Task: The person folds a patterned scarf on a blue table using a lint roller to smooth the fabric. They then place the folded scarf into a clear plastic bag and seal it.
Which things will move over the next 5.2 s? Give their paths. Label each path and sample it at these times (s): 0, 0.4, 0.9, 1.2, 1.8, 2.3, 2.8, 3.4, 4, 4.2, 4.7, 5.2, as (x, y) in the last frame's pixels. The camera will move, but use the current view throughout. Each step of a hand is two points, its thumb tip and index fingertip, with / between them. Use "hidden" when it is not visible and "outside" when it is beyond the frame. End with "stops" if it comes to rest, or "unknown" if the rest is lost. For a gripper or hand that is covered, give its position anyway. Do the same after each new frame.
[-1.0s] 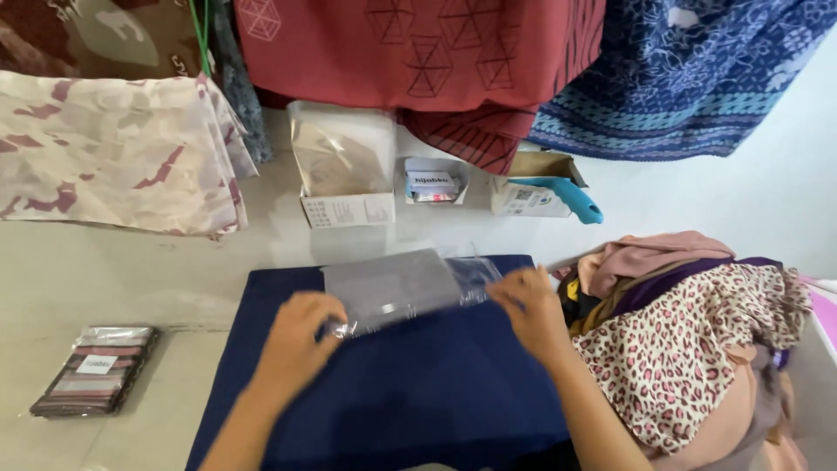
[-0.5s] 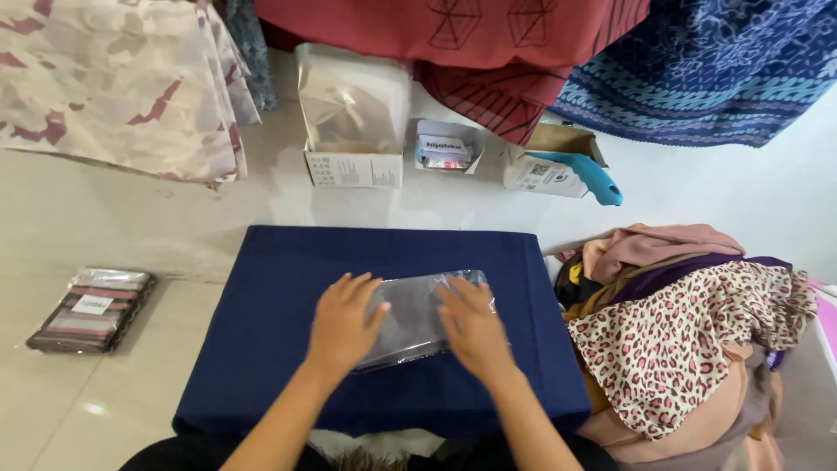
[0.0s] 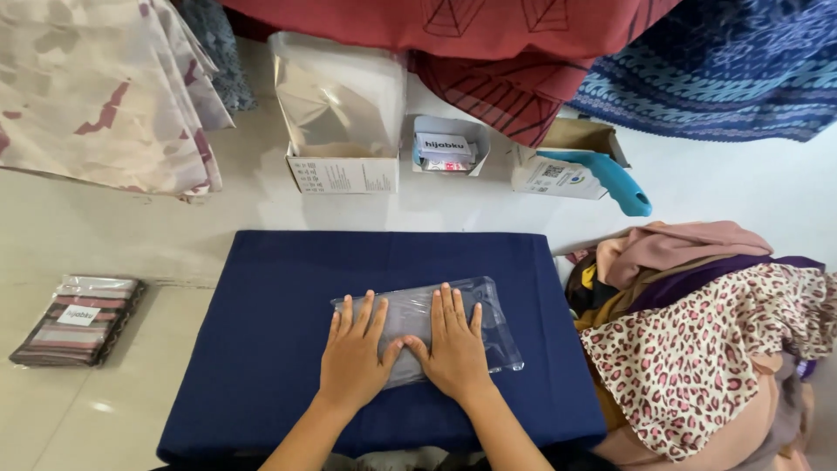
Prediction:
white hijabku label card: (445, 147) (445, 147) (445, 147) (439, 140) (438, 178) (395, 361) (409, 380) (526, 340) (483, 329) (470, 328) (451, 331) (439, 342)
left hand: (402, 341)/(381, 303) (402, 338)/(380, 300) (218, 299)/(199, 283) (188, 306)/(178, 299) (235, 310)/(237, 304) (379, 378)/(385, 370) (389, 381)/(388, 381) (444, 348)/(436, 318) (457, 358)/(446, 315) stops
right hand: (406, 338)/(440, 294) (406, 334)/(439, 291) (465, 206)/(461, 178) (455, 152)/(457, 139) (454, 195)/(451, 186) (400, 369)/(396, 367) (413, 375)/(413, 372) (535, 339)/(534, 338) (493, 329)/(492, 327) (483, 327)/(480, 326) (456, 330)/(467, 324) (445, 333)/(449, 324)

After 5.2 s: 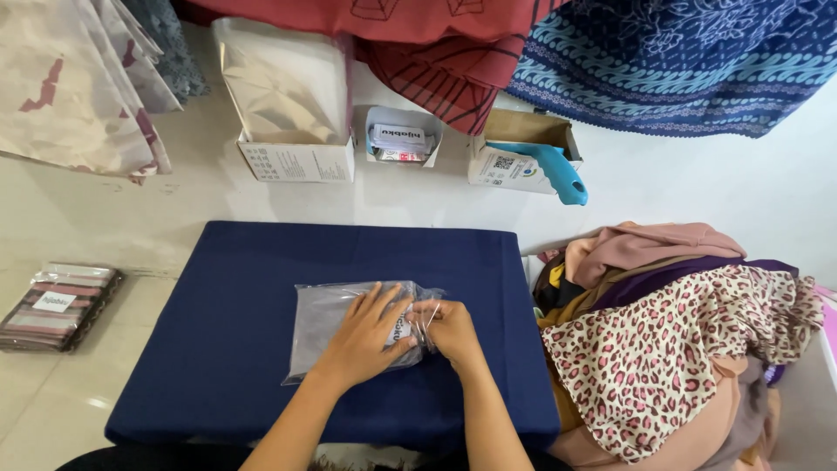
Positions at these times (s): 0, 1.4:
white hijabku label card: (402, 328) (380, 316)
left hand: (414, 342)/(410, 299) (332, 345)/(324, 304)
right hand: (409, 320)/(414, 312) (407, 307)/(413, 289)

